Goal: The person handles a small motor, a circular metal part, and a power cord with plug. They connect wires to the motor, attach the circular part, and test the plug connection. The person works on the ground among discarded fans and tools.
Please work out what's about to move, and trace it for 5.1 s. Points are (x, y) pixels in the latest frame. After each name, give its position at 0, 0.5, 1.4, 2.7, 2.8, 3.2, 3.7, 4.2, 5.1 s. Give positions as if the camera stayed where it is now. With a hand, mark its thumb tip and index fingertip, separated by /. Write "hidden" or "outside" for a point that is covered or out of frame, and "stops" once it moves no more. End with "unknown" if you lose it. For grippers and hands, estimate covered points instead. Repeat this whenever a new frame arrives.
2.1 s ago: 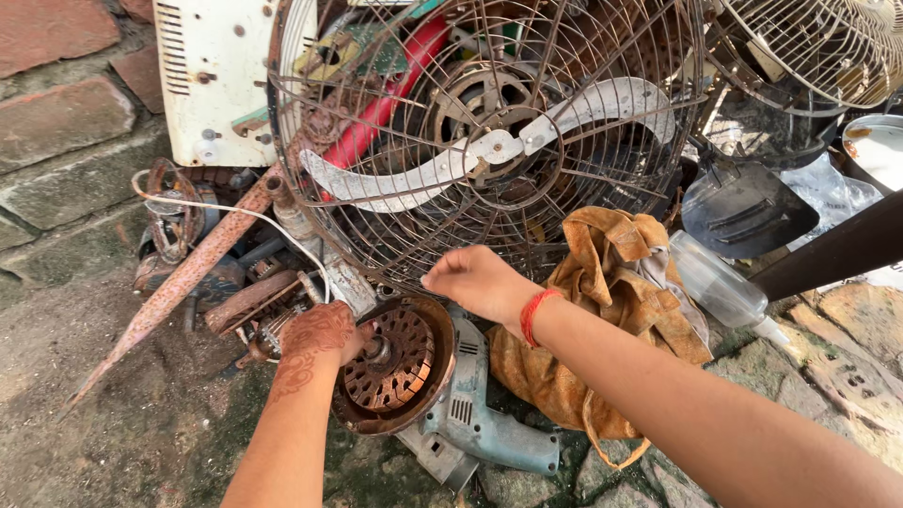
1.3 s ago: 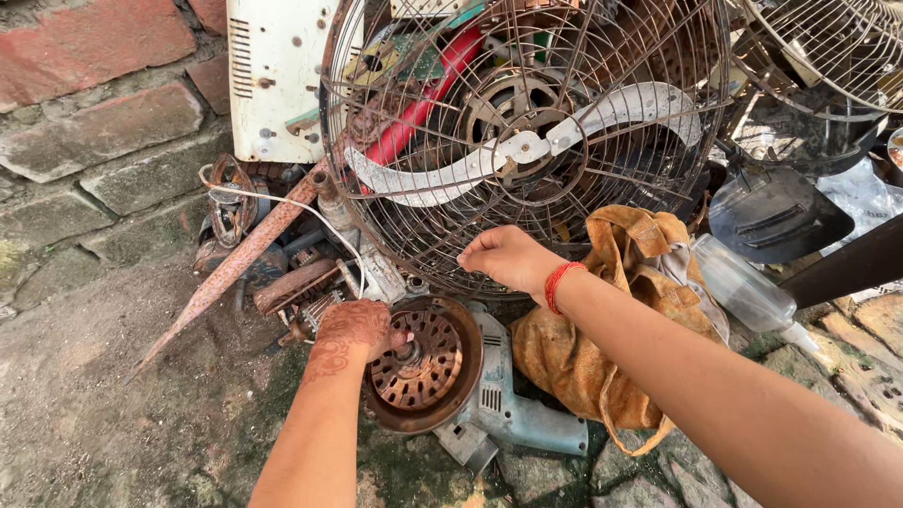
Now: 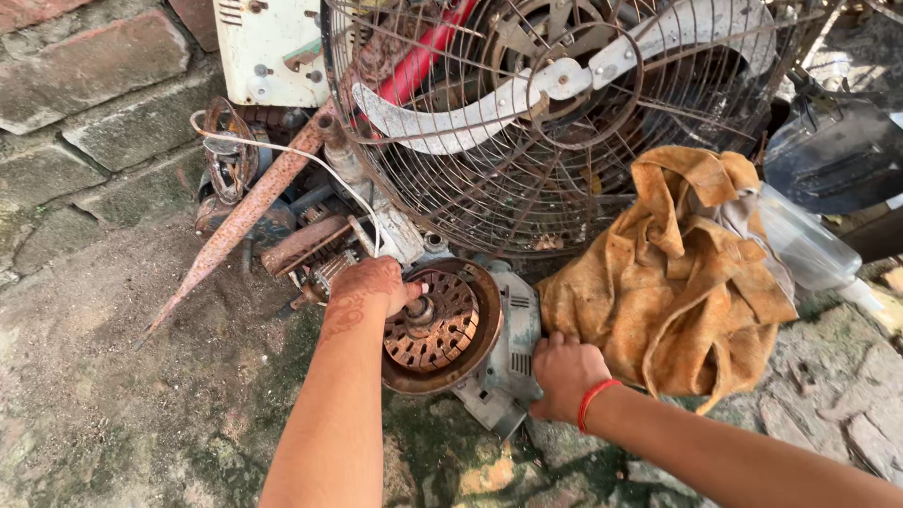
rusty round motor rotor with shaft: (436, 325) (425, 318) (426, 324) (430, 343) (430, 343) (430, 343) (419, 316) (423, 327) (427, 314)
teal drill casing half: (519, 356) (542, 340) (555, 281) (660, 236) (647, 231) (620, 226) (570, 319) (575, 320) (590, 342)
left hand: (425, 289)/(388, 278) (399, 282)/(367, 293) (402, 293)/(375, 288) (546, 262)/(515, 263) (542, 251)/(512, 263) (515, 262)/(491, 251) (397, 266)/(386, 241) (434, 243)/(423, 220) (395, 323)/(395, 302)
right hand: (533, 418)/(550, 341) (548, 386)/(568, 340) (579, 255)/(584, 251) (720, 243)/(679, 225) (706, 246)/(671, 227) (685, 252)/(651, 230) (614, 302)/(569, 287) (634, 278)/(600, 268) (597, 332)/(578, 269)

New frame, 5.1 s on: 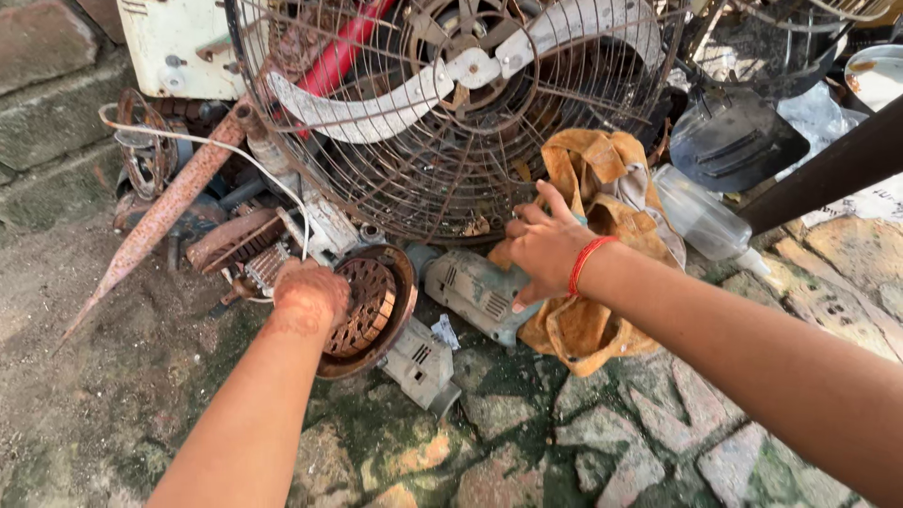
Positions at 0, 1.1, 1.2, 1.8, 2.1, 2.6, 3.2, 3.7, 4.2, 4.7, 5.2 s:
rusty round motor rotor with shaft: (361, 310) (274, 374) (257, 372) (241, 382) (224, 379) stops
grey-green drill casing half: (416, 361) (416, 361) (416, 361) (416, 361) (416, 361) (422, 366) (419, 349) (436, 326) (405, 285) (462, 300) (450, 299)
left hand: (331, 322)/(331, 301) (231, 357)/(240, 353) (221, 362)/(229, 350) (202, 361)/(206, 366) (312, 324)/(307, 309) (390, 370)/(444, 324) (407, 378)/(461, 338) (441, 363)/(434, 270) (423, 219)/(370, 203) (405, 243)/(384, 234) (487, 333)/(454, 308)
right hand: (521, 315)/(503, 258) (480, 303)/(472, 270) (476, 306)/(469, 272) (458, 303)/(452, 271) (446, 310)/(456, 290) (464, 314)/(461, 302) (473, 304)/(468, 293) (455, 261)/(472, 270) (445, 267)/(436, 265) (469, 289)/(475, 270) (440, 272)/(444, 274)

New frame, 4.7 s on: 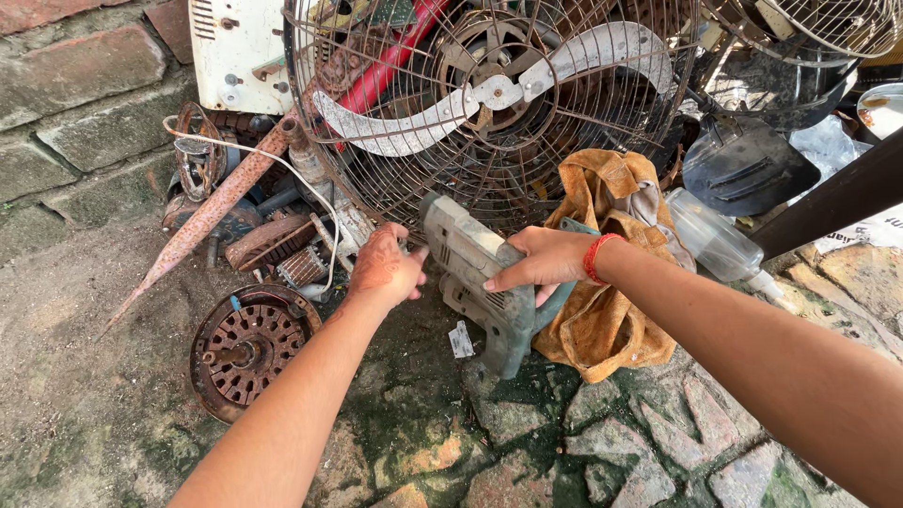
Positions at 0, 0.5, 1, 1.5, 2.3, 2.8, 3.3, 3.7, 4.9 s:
teal drill casing half: (543, 303) (543, 303) (510, 303) (504, 292) (682, 98) outside outside outside outside
grey-green drill casing half: (483, 279) (471, 281) (436, 280) (418, 282) (532, 64) (676, 4) (837, 1) outside outside
left hand: (429, 246)/(409, 239) (500, 330)/(470, 311) (467, 333)/(451, 297) (439, 308)/(439, 309) (585, 50)/(589, 101) outside/(702, 24) outside/(834, 65) (896, 11)/(791, 56) (742, 1)/(684, 36)
right hand: (486, 287)/(492, 273) (461, 268)/(463, 274) (565, 311)/(527, 276) (585, 308)/(558, 286) (590, 122)/(569, 178) (698, 55)/(654, 95) (803, 82)/(779, 86) (825, 78)/(785, 71) (640, 100)/(669, 66)

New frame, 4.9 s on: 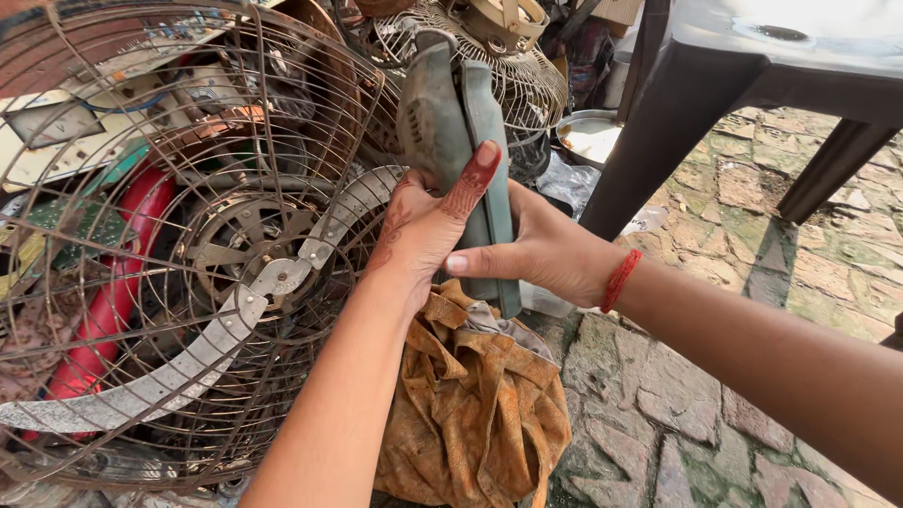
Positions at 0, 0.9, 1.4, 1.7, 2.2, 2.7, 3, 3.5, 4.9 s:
teal drill casing half: (488, 162) (431, 133) (503, 142) (574, 159) (581, 177) (624, 237) (595, 258) (641, 316) (688, 314)
grey-green drill casing half: (443, 148) (378, 126) (438, 139) (479, 154) (478, 170) (517, 202) (539, 243) (634, 296) (692, 300)
left hand: (495, 157)/(449, 166) (433, 163)/(416, 144) (476, 178)/(426, 182) (500, 192)/(442, 210) (498, 196)/(439, 211) (495, 193)/(488, 248) (526, 221)/(497, 254) (432, 294)/(408, 266) (388, 314)/(384, 262)
right hand: (458, 265)/(455, 201) (426, 224)/(423, 163) (445, 233)/(427, 169) (458, 257)/(434, 200) (456, 262)/(431, 218) (454, 265)/(442, 252) (492, 239)/(482, 254) (549, 272)/(602, 313) (577, 356)/(561, 304)

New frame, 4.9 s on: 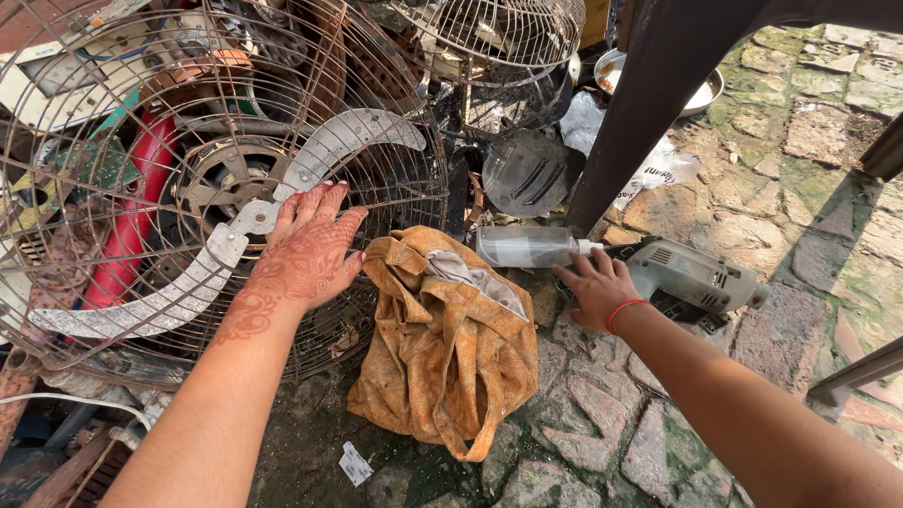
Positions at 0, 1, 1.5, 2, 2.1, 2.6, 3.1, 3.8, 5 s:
small white and black plug: hidden hidden hidden hidden hidden hidden hidden (238, 457) (312, 309)
left hand: (359, 259)/(359, 208) (358, 277)/(361, 219) (362, 276)/(360, 222) (387, 311)/(376, 249) (411, 292)/(376, 249) (334, 355)/(323, 329) (166, 468)/(158, 438) outside/(122, 498) (338, 336)/(300, 280)
right hand: (569, 317)/(559, 263) (603, 290)/(603, 279) (403, 297)/(440, 255) (425, 252)/(421, 231) (424, 250)/(417, 227) (441, 246)/(439, 235) (225, 443)/(250, 408) (261, 484)/(244, 472) (316, 318)/(294, 292)

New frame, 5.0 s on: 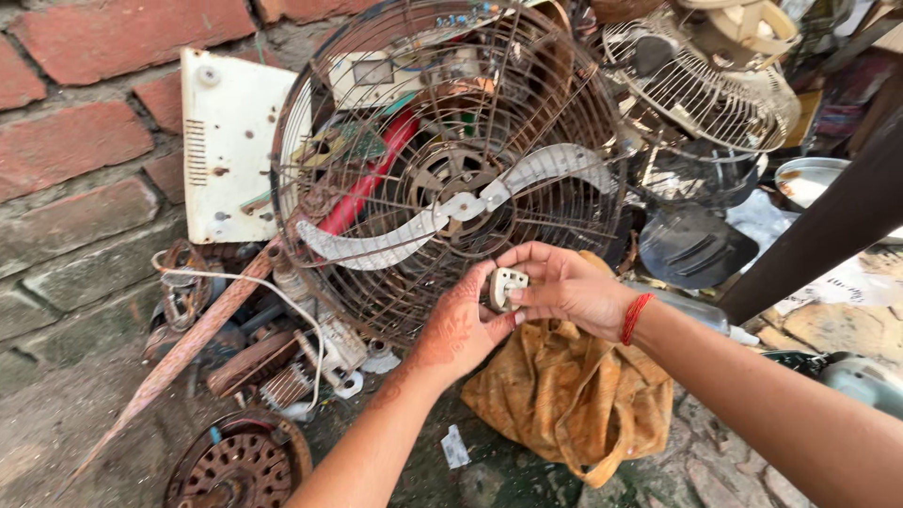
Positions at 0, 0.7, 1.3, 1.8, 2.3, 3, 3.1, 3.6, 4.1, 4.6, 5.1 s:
small white and black plug: (506, 288) (495, 320) (493, 322) (494, 326) (493, 332) (497, 319) (498, 323) (495, 327) (522, 319) (805, 390) (795, 403)
left hand: (519, 316)/(502, 264) (513, 346)/(488, 306) (515, 351)/(492, 306) (514, 357)/(492, 311) (509, 363)/(492, 324) (501, 350)/(490, 301) (498, 345)/(490, 304) (499, 352)/(482, 314) (529, 350)/(513, 305) (534, 344)/(540, 316) (523, 348)/(536, 323)
right hand: (511, 294)/(496, 270) (517, 329)/(502, 309) (512, 330)/(506, 316) (512, 341)/(513, 324) (513, 346)/(513, 323) (509, 322)/(490, 305) (512, 322)/(489, 308) (511, 319)/(482, 308) (527, 309)/(518, 308) (800, 422)/(791, 406) (824, 414)/(795, 390)

